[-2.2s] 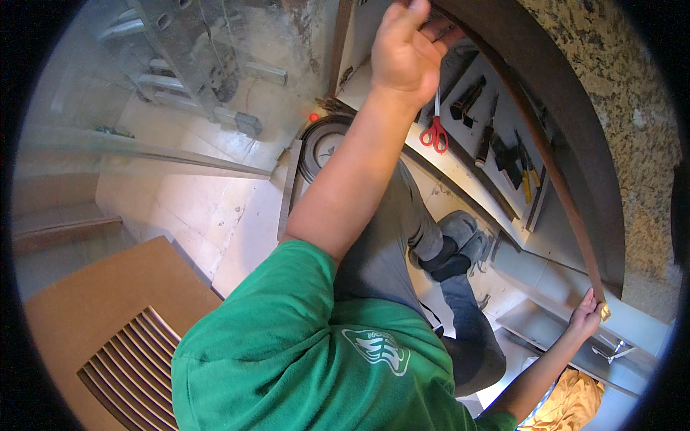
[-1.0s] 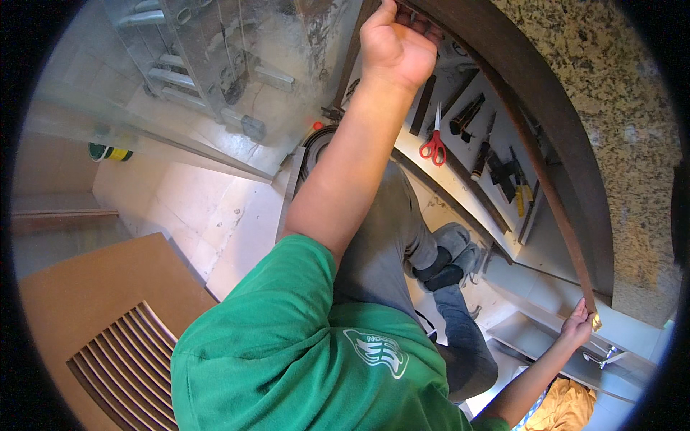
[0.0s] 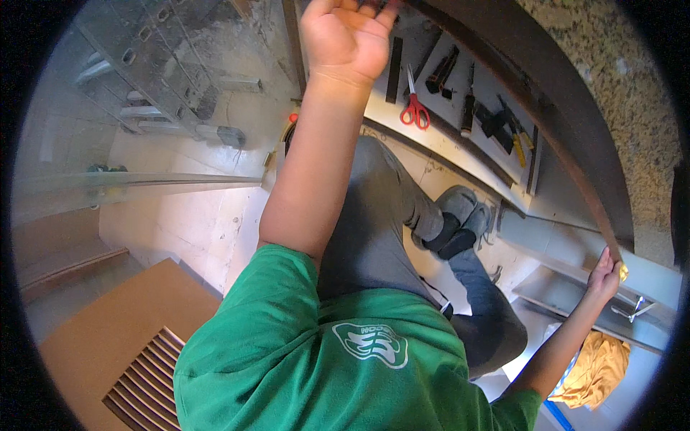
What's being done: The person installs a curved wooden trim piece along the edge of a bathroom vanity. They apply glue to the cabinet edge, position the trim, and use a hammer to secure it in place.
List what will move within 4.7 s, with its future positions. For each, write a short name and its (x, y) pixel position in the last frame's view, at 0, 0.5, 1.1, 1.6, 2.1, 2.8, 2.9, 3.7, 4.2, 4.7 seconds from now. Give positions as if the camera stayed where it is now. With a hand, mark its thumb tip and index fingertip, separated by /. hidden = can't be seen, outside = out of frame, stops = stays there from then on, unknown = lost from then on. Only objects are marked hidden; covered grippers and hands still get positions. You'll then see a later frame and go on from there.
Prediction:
long dark brown wood-grain trim strip: (502, 69) (514, 77) (505, 74) (516, 91) (512, 85) (482, 63) (483, 64) (504, 70) (510, 70) (525, 83)
left hand: outside outside outside (421, 20)/(443, 10) (426, 19)/(438, 4) (433, 21)/(435, 11) (436, 22)/(438, 11) (442, 26)/(451, 18) (453, 28)/(459, 18) (478, 45)/(488, 36)
right hand: (619, 263)/(616, 252) (617, 250)/(617, 243) (613, 243)/(612, 236) (607, 237)/(606, 231) (604, 222)/(604, 215) (584, 214)/(574, 205) (579, 213)/(567, 206) (513, 96)/(479, 85) (532, 95)/(523, 80) (533, 94)/(528, 89)

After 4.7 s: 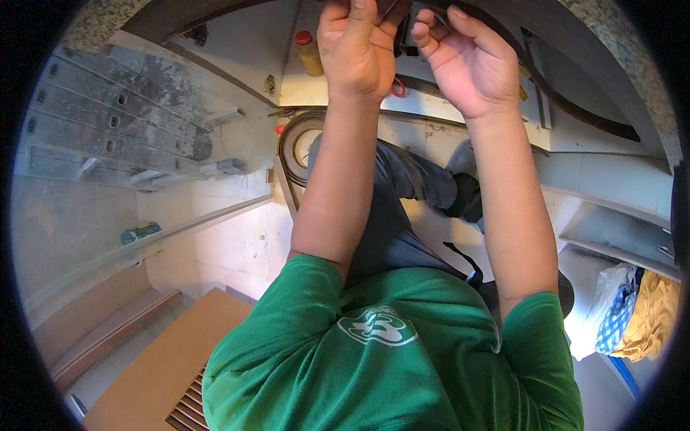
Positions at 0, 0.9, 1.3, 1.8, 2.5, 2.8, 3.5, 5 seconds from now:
long dark brown wood-grain trim strip: (442, 3) (438, 1) (439, 4) (443, 6) (427, 3) (419, 2) (420, 2) outside
left hand: outside outside outside outside outside (330, 2)/outside (322, 1)/outside (189, 38)/(205, 15)
right hand: (460, 12)/(451, 9) (465, 13)/(454, 5) (477, 21)/(466, 14) (478, 19)/(470, 10) (482, 23)/(478, 8) (483, 23)/(480, 9) (483, 22)/(479, 9) (492, 25)/(489, 14)

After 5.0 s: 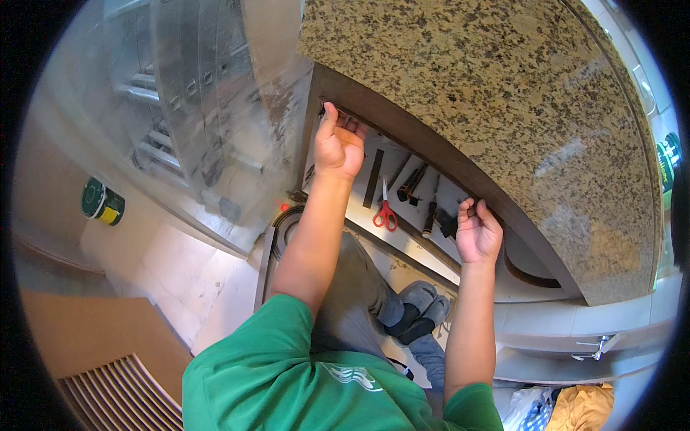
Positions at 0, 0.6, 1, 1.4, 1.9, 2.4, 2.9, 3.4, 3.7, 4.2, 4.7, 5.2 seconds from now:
long dark brown wood-grain trim strip: (442, 172) (468, 190) (481, 200) (484, 202) (488, 206) (494, 222) (496, 222) (474, 196) (475, 197) (487, 210) (487, 209) (486, 202)
left hand: (324, 104)/(339, 96) (420, 163)/(431, 156) (452, 179)/(461, 169) (450, 176)/(457, 163) (469, 191)/(478, 178) (485, 204)/(490, 192) (481, 202)/(490, 191) (439, 171)/(452, 166) (444, 175)/(459, 171) (474, 198)/(483, 186) (475, 196)/(483, 182) (490, 211)/(496, 197)
right hand: (483, 205)/(484, 198) (487, 207)/(480, 197) (505, 227)/(501, 212) (508, 226)/(507, 220) (511, 230)/(508, 222) (517, 256)/(516, 246) (513, 258)/(511, 249) (514, 257)/(513, 246) (517, 260)/(514, 252) (540, 273)/(536, 268) (534, 286)/(531, 284) (560, 289)/(557, 285)

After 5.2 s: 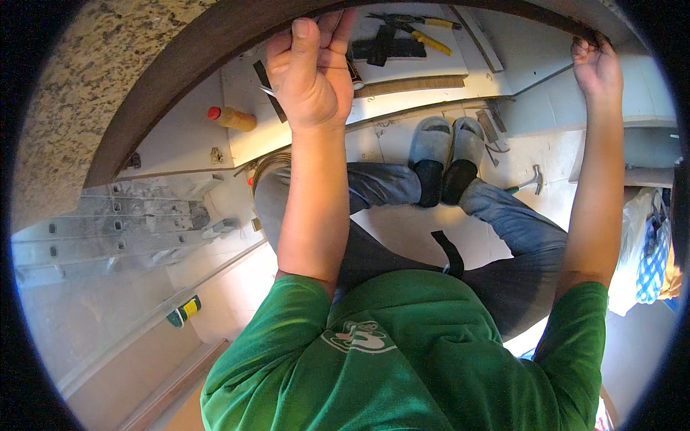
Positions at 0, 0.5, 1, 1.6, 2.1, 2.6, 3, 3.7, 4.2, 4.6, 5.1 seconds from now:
long dark brown wood-grain trim strip: (334, 5) (351, 4) (353, 4) (365, 6) (340, 19) (339, 20) (357, 15) (374, 12) (374, 13) (395, 3) outside
left hand: (293, 29)/(292, 2) (326, 19)/outside (332, 17)/outside (372, 5)/outside (271, 51)/(283, 19) (267, 50)/(269, 21) (373, 7)/outside (418, 3)/outside (447, 5)/outside (475, 1)/outside outside
right hand: (596, 36)/(587, 32) (596, 33)/(587, 28) (598, 34)/(589, 28) (595, 36)/(584, 27) (593, 35)/(585, 29) (593, 36)/(585, 28) (592, 35)/(583, 28) (588, 33)/(580, 26) (588, 34)/(580, 27) (588, 31)/(575, 20) (586, 32)/(579, 31)

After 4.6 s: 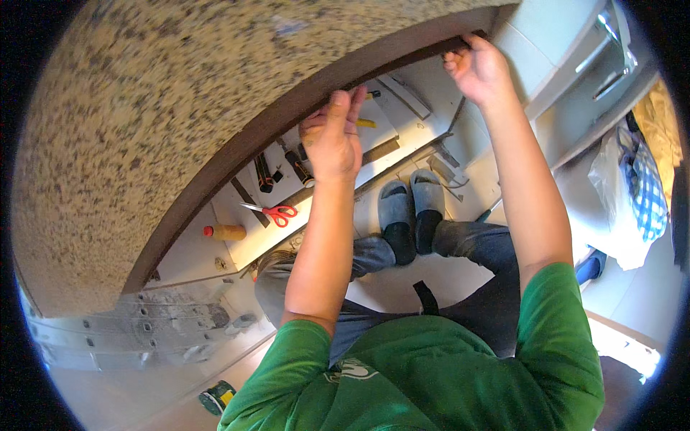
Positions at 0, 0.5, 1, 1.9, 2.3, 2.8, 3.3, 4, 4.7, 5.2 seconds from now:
long dark brown wood-grain trim strip: (293, 123) (332, 88) (365, 72) (382, 67) (384, 64) (390, 62) (394, 60) (400, 53) (418, 51) (406, 53)
left hand: (337, 97)/(326, 78) (313, 97)/(317, 79) (320, 88)/(329, 70) (351, 77)/(361, 62) (351, 72)/(359, 59) (355, 74)/(359, 54) (369, 65)/(373, 49) (377, 59)/(373, 44) (380, 57)/(379, 42) (378, 54)/(383, 41)
right hand: (466, 34)/(452, 33) (458, 39)/(452, 45) (466, 48)/(456, 55) (468, 50)/(456, 54) (467, 48)/(454, 51) (469, 42)/(453, 43) (463, 42)/(449, 49) (457, 35)/(442, 46) (489, 34)/(472, 42) (472, 36)/(453, 40)

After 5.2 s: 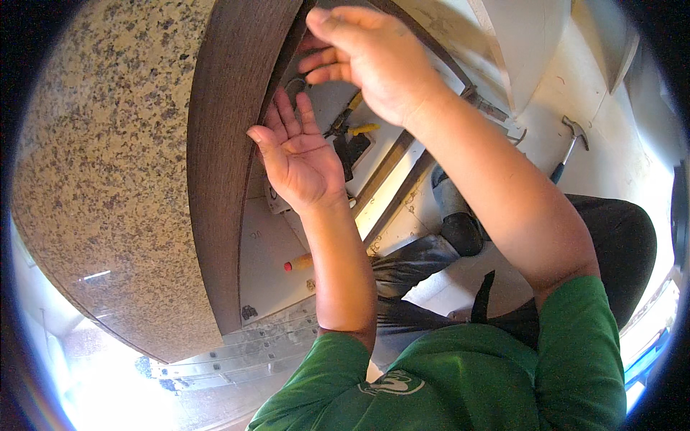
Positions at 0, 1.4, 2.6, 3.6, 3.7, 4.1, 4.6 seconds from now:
long dark brown wood-grain trim strip: (263, 112) (258, 125) (271, 174) (268, 151) (267, 152) (268, 149) (268, 146)
left hand: (245, 136)/(256, 101) (250, 139)/(258, 96) (300, 78)/(315, 59) (303, 39)/(322, 33) (304, 37)/(328, 36) (300, 38)/(327, 22) (297, 37)/(317, 13)
right hand: (310, 9)/(302, 35) (290, 47)/(277, 49) (434, 113)/(434, 87) (544, 190)/(546, 174) stops

